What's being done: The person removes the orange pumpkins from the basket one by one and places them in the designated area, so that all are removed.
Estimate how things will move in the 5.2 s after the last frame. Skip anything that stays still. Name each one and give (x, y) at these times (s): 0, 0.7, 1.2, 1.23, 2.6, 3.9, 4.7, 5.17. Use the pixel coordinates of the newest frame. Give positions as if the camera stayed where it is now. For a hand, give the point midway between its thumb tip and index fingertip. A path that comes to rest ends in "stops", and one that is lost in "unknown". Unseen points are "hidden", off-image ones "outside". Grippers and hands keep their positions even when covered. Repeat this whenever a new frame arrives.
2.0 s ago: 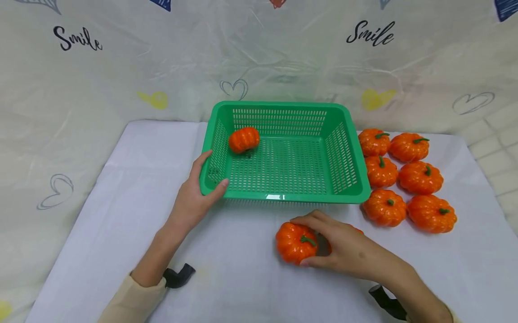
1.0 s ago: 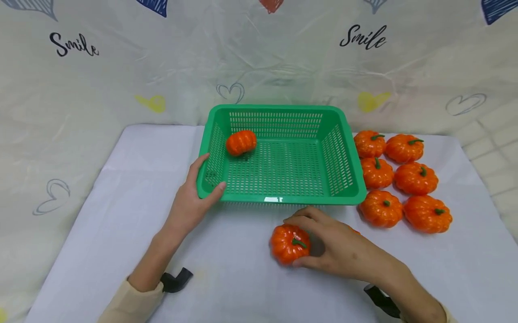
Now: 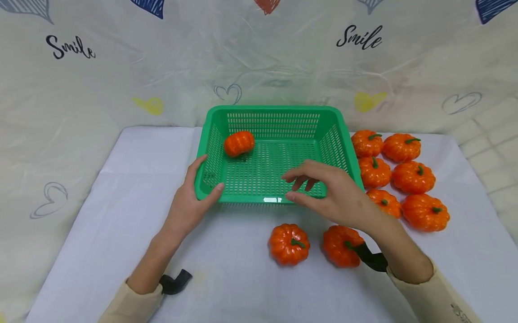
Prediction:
small orange pumpkin: (239, 144) (239, 144) (239, 144) (239, 144) (239, 144) (236, 144) (236, 144) (237, 129)
right hand: (293, 191) (288, 155) (275, 136) (275, 135) (255, 125) (244, 144) (245, 147) (250, 130)

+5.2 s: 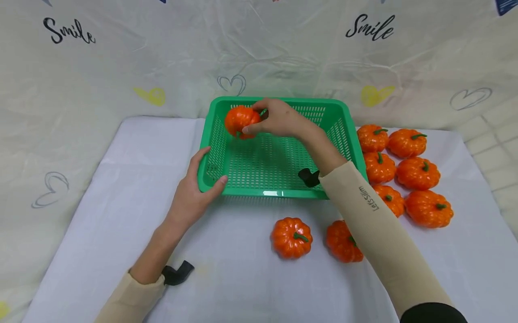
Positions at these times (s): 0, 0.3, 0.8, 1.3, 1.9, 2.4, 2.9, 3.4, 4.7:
small orange pumpkin: (242, 122) (248, 117) (250, 109) (245, 128) (254, 160) (253, 191) (251, 207) (245, 222) (241, 239)
right hand: (254, 123) (259, 119) (261, 107) (259, 124) (270, 153) (268, 184) (266, 198) (259, 213) (250, 230)

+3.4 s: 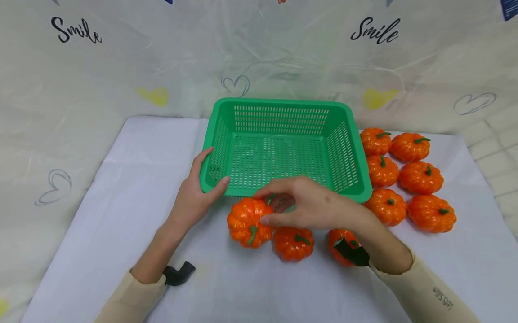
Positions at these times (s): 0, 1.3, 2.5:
small orange pumpkin: (250, 223) (244, 240) (241, 235)
right hand: (263, 214) (253, 231) (263, 222)

